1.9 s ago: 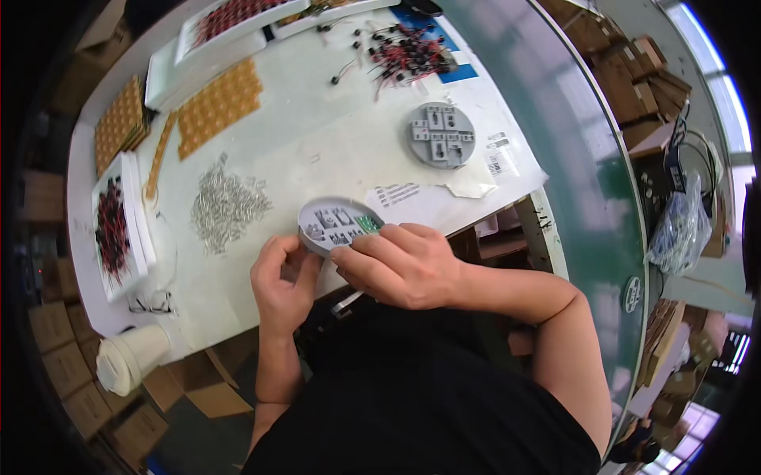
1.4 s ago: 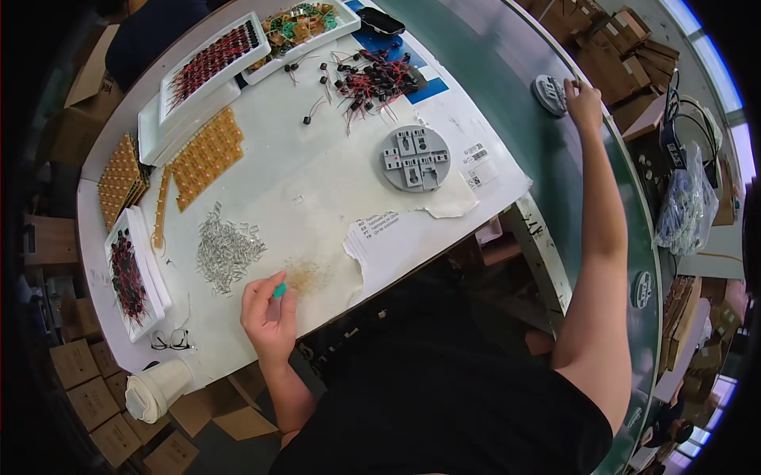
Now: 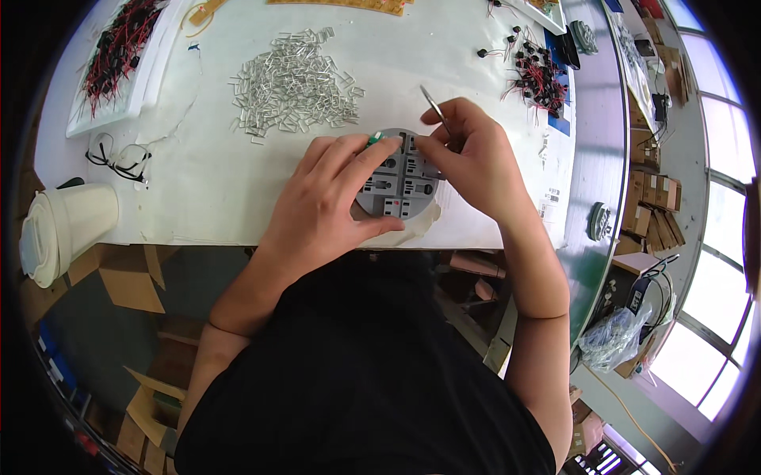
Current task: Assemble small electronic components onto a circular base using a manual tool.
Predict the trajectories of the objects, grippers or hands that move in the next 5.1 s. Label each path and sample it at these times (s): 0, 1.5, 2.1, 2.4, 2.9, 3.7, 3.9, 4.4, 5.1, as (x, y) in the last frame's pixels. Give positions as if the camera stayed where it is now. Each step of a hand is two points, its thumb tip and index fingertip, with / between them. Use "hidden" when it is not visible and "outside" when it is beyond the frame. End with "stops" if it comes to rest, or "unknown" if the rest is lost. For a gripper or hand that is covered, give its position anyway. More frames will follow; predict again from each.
round gray plastic base: (397, 176) (397, 179) (393, 179) (393, 179) (400, 182) (415, 174) stops
metal tweezers: (440, 114) (449, 118) (429, 125) (431, 121) (449, 114) (504, 65) (527, 140) (504, 189) (489, 232)
small green block: (375, 138) (370, 147) (375, 149) (377, 149) (405, 149) (431, 146) stops
black component with wire leads: hidden hidden hidden hidden hidden hidden (489, 128) (450, 187) (443, 196)
left hand: (389, 222)/(395, 143) (372, 156)/(380, 125) (373, 157)/(385, 131) (372, 157)/(385, 132) (398, 159)/(409, 133) (424, 178)/(434, 120) (434, 167)/(433, 92) (432, 192)/(432, 175) (428, 195)/(428, 213)
right hand: (422, 140)/(428, 126) (417, 134)/(418, 143) (407, 153)/(411, 153) (408, 149)/(413, 151) (428, 128)/(421, 139) (482, 61)/(484, 52) (493, 128)/(480, 114) (449, 192)/(453, 173) (446, 203)/(455, 195)

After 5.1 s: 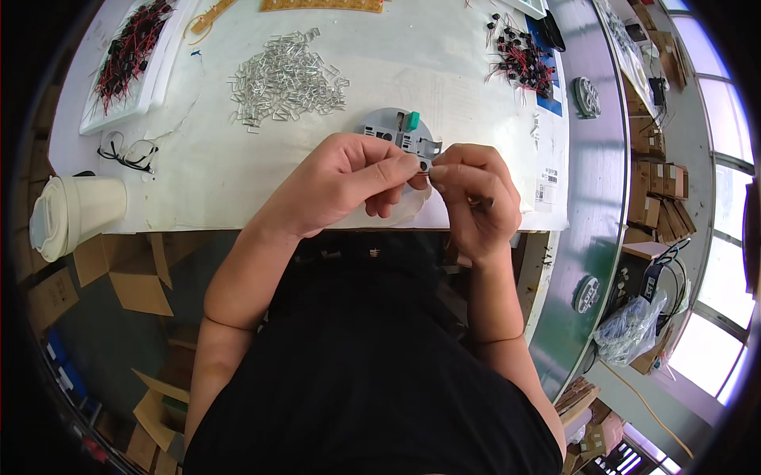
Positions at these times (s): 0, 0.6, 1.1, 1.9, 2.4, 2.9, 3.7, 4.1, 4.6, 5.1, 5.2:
round gray plastic base: (396, 145) (396, 145) (396, 150) (392, 155) (396, 155) (400, 161) (395, 154) (395, 154) (398, 154) (434, 157) (429, 140)
metal tweezers: (478, 202) (480, 188) (417, 160) (446, 163) (417, 211) (431, 211) (470, 190) (440, 191) (425, 218) (550, 173) (548, 172)
small green block: (411, 121) (411, 121) (411, 121) (411, 121) (411, 121) (411, 121) (411, 121) (411, 121) (411, 121) (446, 121) (456, 121)
black component with wire leads: (427, 167) (442, 172) (422, 163) (423, 170) (417, 171) (424, 172) (424, 168) (422, 167) (438, 164) (456, 162) (445, 163)
left hand: (411, 166)/(414, 185) (395, 164)/(386, 164) (389, 164)/(383, 149) (388, 194)/(394, 115) (389, 196)/(390, 123) (389, 196)/(398, 118) (394, 192)/(395, 116) (391, 196)/(395, 116) (400, 194)/(405, 119) (415, 198)/(449, 114) (422, 195)/(454, 112)
right hand: (432, 177)/(439, 166) (439, 180)/(443, 164) (429, 173)/(428, 157) (439, 179)/(427, 159) (422, 194)/(416, 175) (427, 187)/(429, 169) (436, 178)/(431, 161) (437, 184)/(426, 163) (439, 192)/(427, 167) (537, 131)/(505, 132) (531, 137)/(505, 142)

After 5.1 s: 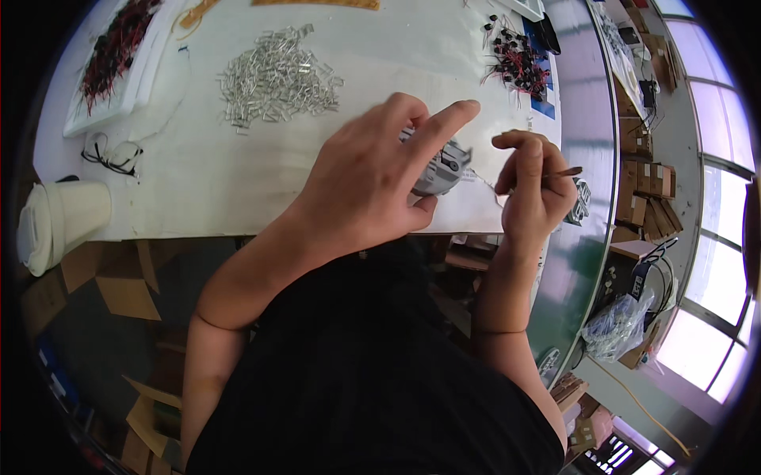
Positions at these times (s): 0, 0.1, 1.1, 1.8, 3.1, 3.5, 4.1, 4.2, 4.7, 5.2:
round gray plastic base: (430, 160) (451, 142) (447, 161) (433, 136) (421, 145) (429, 146) (428, 149) (429, 147) (517, 174) (584, 204)
metal tweezers: (547, 178) (543, 176) (434, 158) (398, 169) (390, 166) (391, 168) (387, 166) (388, 165) (406, 188) (423, 187)
left hand: (408, 200)/(445, 116) (416, 197)/(451, 113) (374, 228)/(356, 118) (386, 212)/(386, 117) (386, 211)/(384, 118) (382, 209)/(385, 119) (381, 211)/(384, 122) (382, 211)/(386, 119) (343, 188)/(349, 132) (323, 156)/(332, 143)
right hand: (535, 135)/(502, 135) (528, 141)/(501, 145) (449, 161)/(449, 170) (415, 172)/(442, 188) (405, 173)/(435, 190) (411, 177)/(438, 191) (405, 177)/(434, 192) (408, 177)/(436, 191) (397, 210)/(413, 190) (609, 184)/(608, 186)

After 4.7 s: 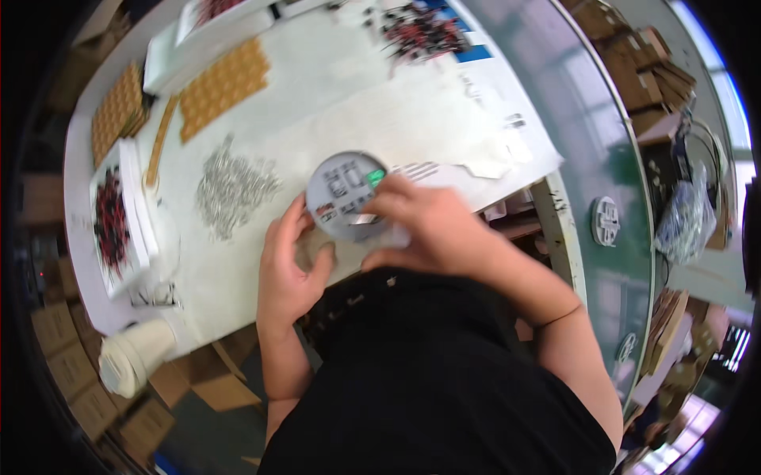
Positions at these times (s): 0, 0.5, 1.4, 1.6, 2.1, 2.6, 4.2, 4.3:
round gray plastic base: (350, 196) (466, 163) (613, 135) stops
round gray plastic base: hidden (577, 89) (407, 188) (353, 196) (354, 206) (334, 203) (355, 201) (355, 203)
metal tweezers: (369, 218) (388, 208) (418, 191) (369, 24) (400, 69) (417, 160) (460, 142) (455, 147)
small green block: hidden (301, 223) (297, 195) (303, 183) (313, 181) hidden (310, 177) (307, 178)
black component with wire leads: hidden hidden hidden hidden (352, 51) (347, 187) (401, 172) (397, 177)
left hand: (329, 242)/(305, 197) (300, 225)/(301, 211) (356, 244)/(314, 188) (364, 239)/(315, 175) (367, 235)/(327, 178) (360, 204)/(353, 185) (374, 214)/(337, 173) (371, 210)/(331, 174)
right hand: (371, 241)/(377, 216) (596, 82)/(598, 84) (423, 238)/(389, 154) (352, 47)/(362, 35) (359, 53)/(350, 45) (365, 189)/(354, 162) (414, 176)/(406, 162) (410, 181)/(401, 167)

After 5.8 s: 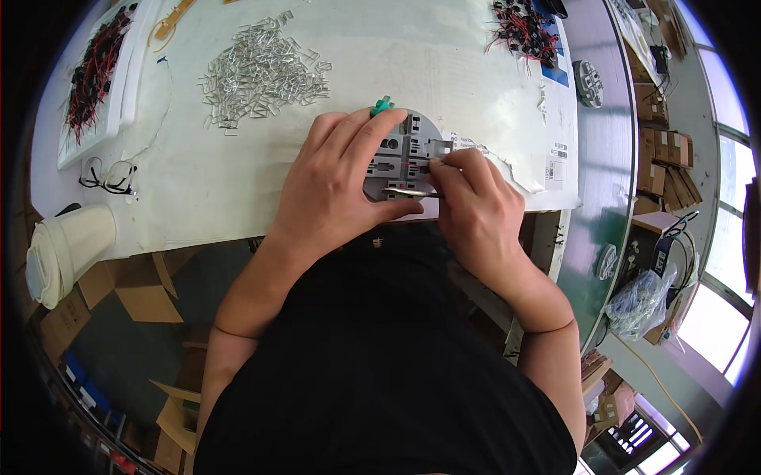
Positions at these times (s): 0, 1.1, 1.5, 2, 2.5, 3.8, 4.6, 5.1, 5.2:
metal tweezers: (422, 194) (416, 208) (447, 80) (351, 31) (417, 32) (443, 89) (432, 90) (412, 84) (414, 83)
small green block: (382, 108) (382, 98) (374, 104) (302, 167) (348, 121) (386, 144) stops
left hand: (406, 202)/(403, 113) (410, 197)/(403, 108) (402, 184)/(387, 122) (314, 169)/(298, 167) (352, 139)/(345, 105) (381, 152)/(385, 129) stops
right hand: (442, 185)/(434, 169) (437, 193)/(433, 161) (418, 103)/(415, 84) (352, 66)/(352, 59) (399, 66)/(396, 62) (418, 114)/(432, 116) (414, 116)/(425, 124) (409, 115)/(428, 112) (410, 117)/(428, 114)

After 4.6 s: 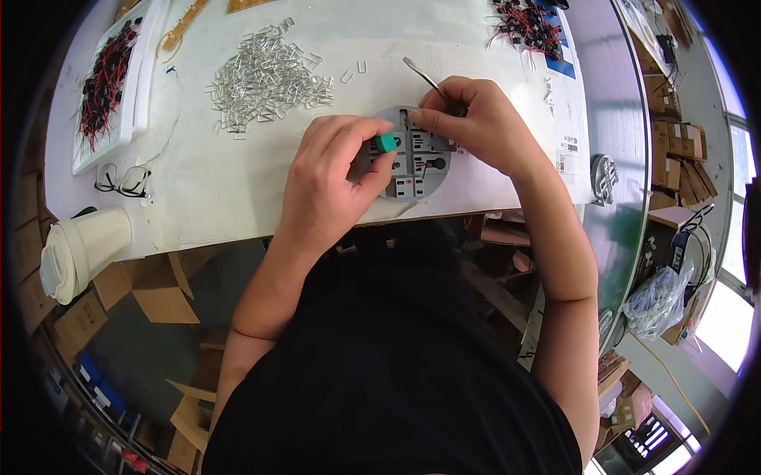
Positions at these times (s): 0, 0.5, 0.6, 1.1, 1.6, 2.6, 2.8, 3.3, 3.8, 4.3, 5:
round gray plastic base: (410, 153) (409, 152) (409, 153) (411, 155) (408, 152) (393, 219) (387, 211) (390, 275) (398, 145) (416, 145) (417, 150)
round gray plastic base: (604, 178) (604, 178) (604, 178) (604, 178) (604, 178) (604, 178) (604, 178) (604, 178) (594, 262) (542, 118) (533, 114)
metal tweezers: (435, 88) (415, 83) (416, 81) (423, 78) (453, 150) (423, 251) (403, 201) (422, 238) (495, 160) (557, 89) (347, 37)
small green block: (385, 142) (387, 143) (388, 143) (387, 142) (376, 138) (303, 260) (293, 226) hidden hidden hidden hidden
black component with wire leads: (438, 164) (438, 164) (438, 164) (438, 164) (431, 167) hidden hidden hidden hidden (416, 178) (416, 178)
left hand: (384, 153)/(383, 130) (383, 154)/(383, 130) (382, 154)/(383, 129) (382, 154)/(382, 129) (371, 149)/(366, 121) (305, 269)/(310, 251) (290, 238)/(292, 222) (355, 301)/(353, 260) (392, 128)/(363, 93) (386, 180)/(356, 130) (409, 191)/(388, 114)
right hand: (418, 114)/(430, 122) (413, 113)/(432, 110) (414, 115)/(433, 111) (417, 117)/(422, 99) (425, 182)/(433, 85) (418, 267)/(422, 229) (402, 236)/(408, 198) (408, 306)/(397, 262) (577, 262)/(605, 255) (525, 118)/(543, 86) (366, 67)/(373, 62)

